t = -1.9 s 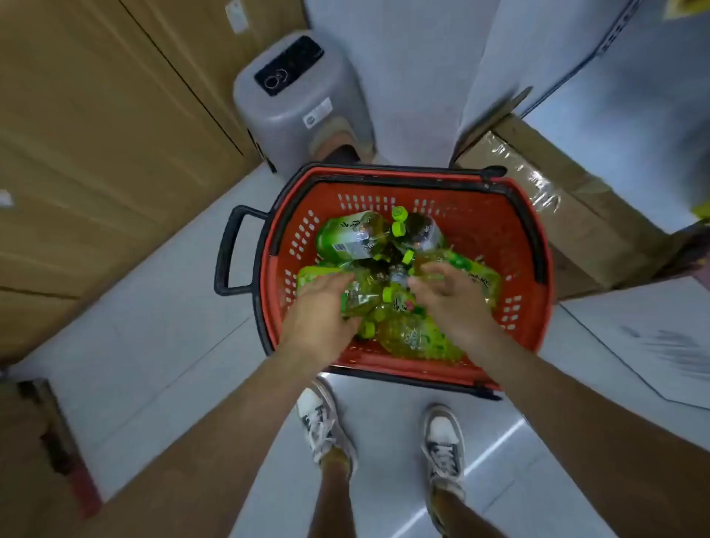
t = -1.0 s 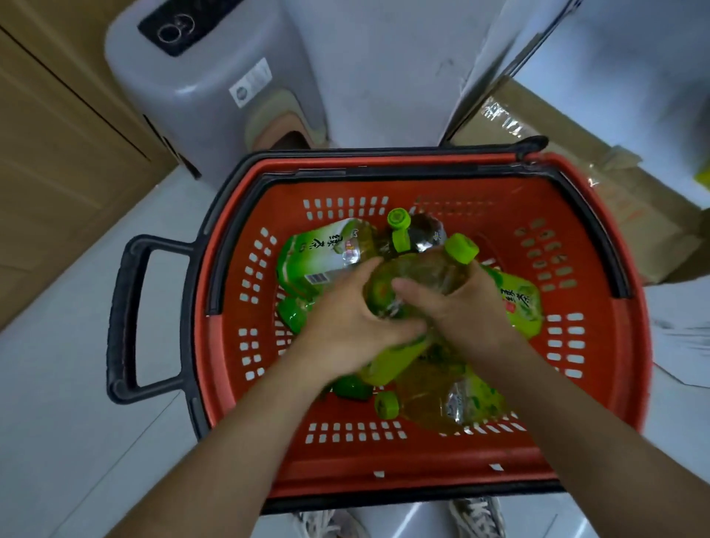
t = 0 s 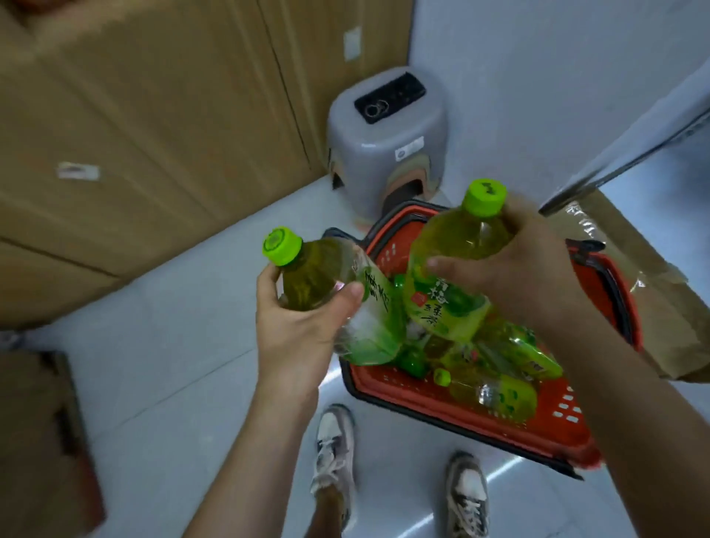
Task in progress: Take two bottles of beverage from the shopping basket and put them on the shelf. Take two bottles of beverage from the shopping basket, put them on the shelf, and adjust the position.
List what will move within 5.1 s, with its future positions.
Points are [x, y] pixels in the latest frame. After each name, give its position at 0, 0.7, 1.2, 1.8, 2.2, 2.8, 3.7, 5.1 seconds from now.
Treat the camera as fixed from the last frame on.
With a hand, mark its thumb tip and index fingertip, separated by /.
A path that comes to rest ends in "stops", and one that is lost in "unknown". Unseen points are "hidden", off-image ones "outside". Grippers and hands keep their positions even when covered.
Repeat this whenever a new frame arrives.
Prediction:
large green plum tea bottle: [455, 266] outside outside outside outside stops
large green tea bottle: [338, 300] outside outside outside outside stops
large green tea bottle: hidden hidden hidden hidden hidden hidden [402, 272] [241, 257]
large green plum tea bottle: [542, 347] [542, 347] [542, 347] [542, 347] [542, 347] [542, 347] [542, 347] [329, 260]
left hand: [359, 288]/[310, 254] outside outside outside outside [328, 261]/[330, 273] [298, 250]/[312, 249] [229, 217]/[224, 210]
right hand: [423, 263]/[456, 211] outside outside outside outside [360, 245]/[367, 238] [385, 301]/[411, 262] [281, 265]/[322, 216]

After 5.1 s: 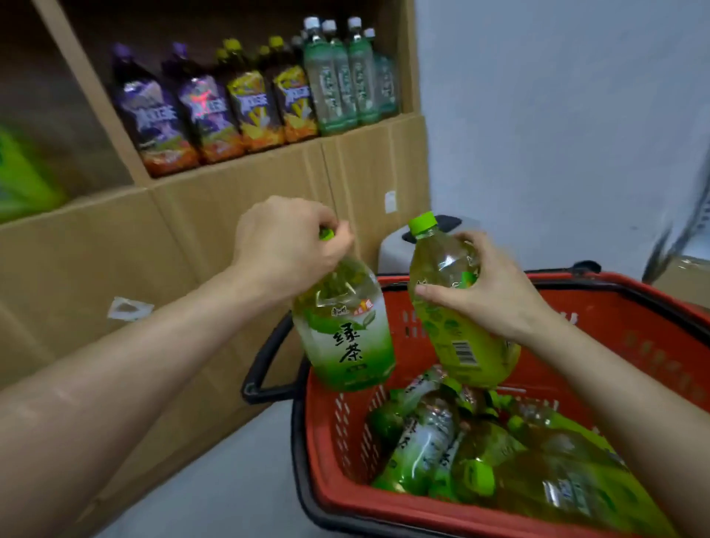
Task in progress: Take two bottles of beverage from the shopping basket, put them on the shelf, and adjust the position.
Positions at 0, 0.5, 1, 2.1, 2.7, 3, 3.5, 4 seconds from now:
large green plum tea bottle: [22, 180] [22, 180] [22, 180] [22, 180] outside outside outside outside
large green tea bottle: [342, 316] outside outside outside stops
large green plum tea bottle: [460, 308] outside outside outside outside outside outside outside
left hand: [348, 216]/[333, 229] outside outside outside outside outside outside outside
right hand: [413, 291]/[444, 237] outside/[12, 148] outside outside outside outside outside outside

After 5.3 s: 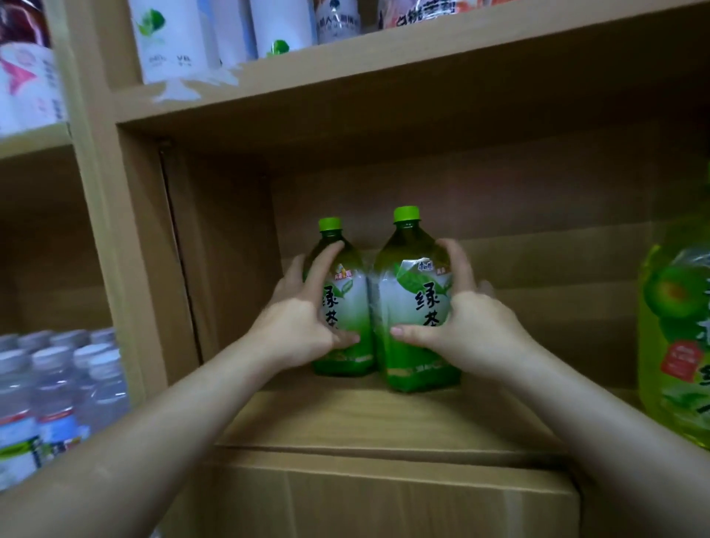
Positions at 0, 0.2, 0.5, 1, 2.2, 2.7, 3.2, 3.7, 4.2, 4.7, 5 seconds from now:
large green plum tea bottle: outside outside outside outside outside outside outside [632, 304] [477, 288] [467, 282] [462, 281]
large green tea bottle: [414, 307] [404, 301] [387, 300] [359, 300] [287, 306] stops
large green tea bottle: [338, 302] [334, 296] [315, 288] [323, 289] stops
large green plum tea bottle: [679, 327] [679, 327] [679, 327] [679, 327] [679, 327] outside [615, 312] [523, 302] [408, 286] [403, 285] [402, 283]
left hand: [357, 335]/[341, 240] [356, 326]/[339, 238] [332, 311]/[315, 238] [321, 256]/[321, 214] [556, 327]/[515, 240] outside/[682, 223] [641, 342]/[528, 229] [550, 331]/[466, 229] [420, 300]/[379, 244] [401, 306]/[373, 253] [394, 314]/[372, 255]
right hand: [388, 326]/[441, 233] [374, 322]/[428, 232] [357, 322]/[405, 235] [354, 291]/[369, 247] [602, 248]/[596, 202] outside outside [583, 334]/[672, 213] [478, 302]/[514, 230] [476, 301]/[466, 276] [464, 320]/[458, 272]

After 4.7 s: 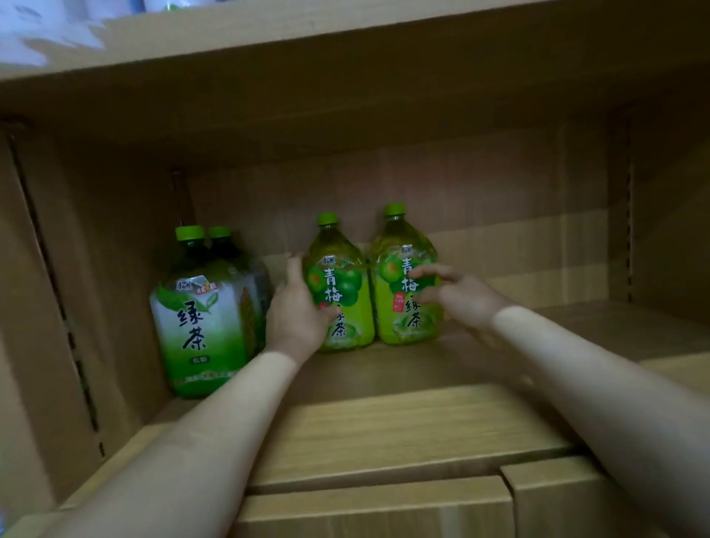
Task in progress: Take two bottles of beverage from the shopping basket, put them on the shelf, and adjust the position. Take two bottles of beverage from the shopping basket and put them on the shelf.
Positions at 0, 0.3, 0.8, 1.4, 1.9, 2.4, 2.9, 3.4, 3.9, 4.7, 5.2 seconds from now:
slim green tea bottle: hidden hidden hidden hidden hidden hidden hidden hidden hidden [697, 271] [631, 258]
slim green tea bottle: hidden hidden hidden hidden hidden hidden hidden hidden hidden outside [685, 256]
left hand: [337, 310]/[305, 256] [330, 320]/[304, 257] [639, 314]/[678, 312] unknown
right hand: [411, 301]/[400, 276] [401, 321]/[393, 272] [709, 337]/[656, 322] unknown

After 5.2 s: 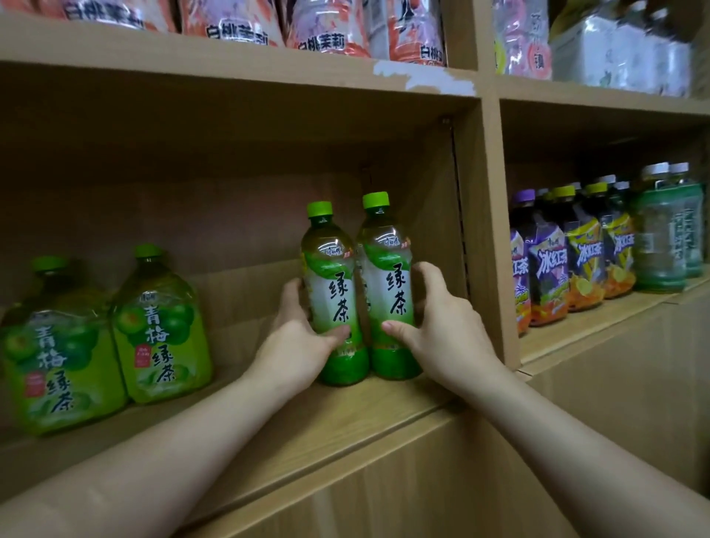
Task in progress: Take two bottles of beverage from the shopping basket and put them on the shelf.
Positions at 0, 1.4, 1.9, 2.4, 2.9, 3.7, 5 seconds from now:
slim green tea bottle: [334, 296] [331, 282] stops
slim green tea bottle: [387, 288] [370, 272] stops
large green plum tea bottle: hidden hidden hidden hidden hidden outside [285, 371]
left hand: [350, 325]/[310, 277] [335, 306]/[326, 276] outside outside unknown
right hand: [383, 322]/[413, 261] [383, 305]/[379, 275] outside unknown

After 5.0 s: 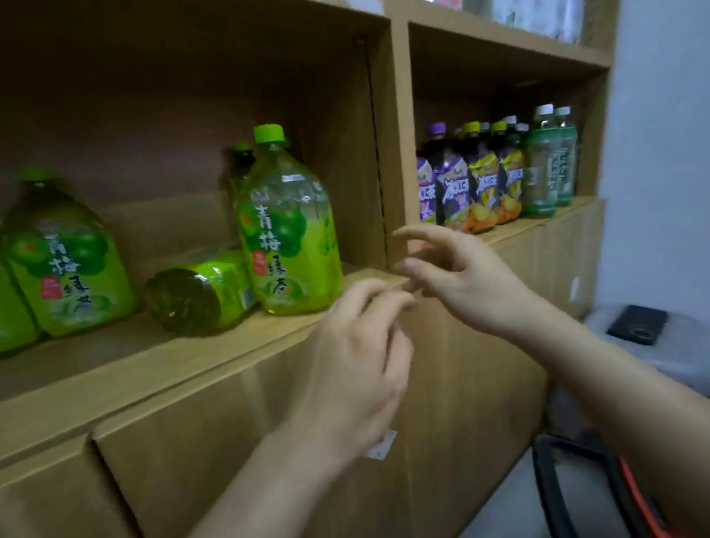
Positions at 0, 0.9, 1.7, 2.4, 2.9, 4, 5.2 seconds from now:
slim green tea bottle: hidden outside outside outside [661, 306] outside outside
slim green tea bottle: outside outside outside outside outside [176, 286] [141, 325]
left hand: [399, 324]/[415, 296] outside outside outside [638, 372]/[581, 292] [80, 282]/outside [159, 342]/[178, 253]
right hand: [400, 266]/[387, 242] outside outside/[691, 532] outside outside/[691, 235] [185, 315]/[159, 247] [294, 327]/[275, 287]

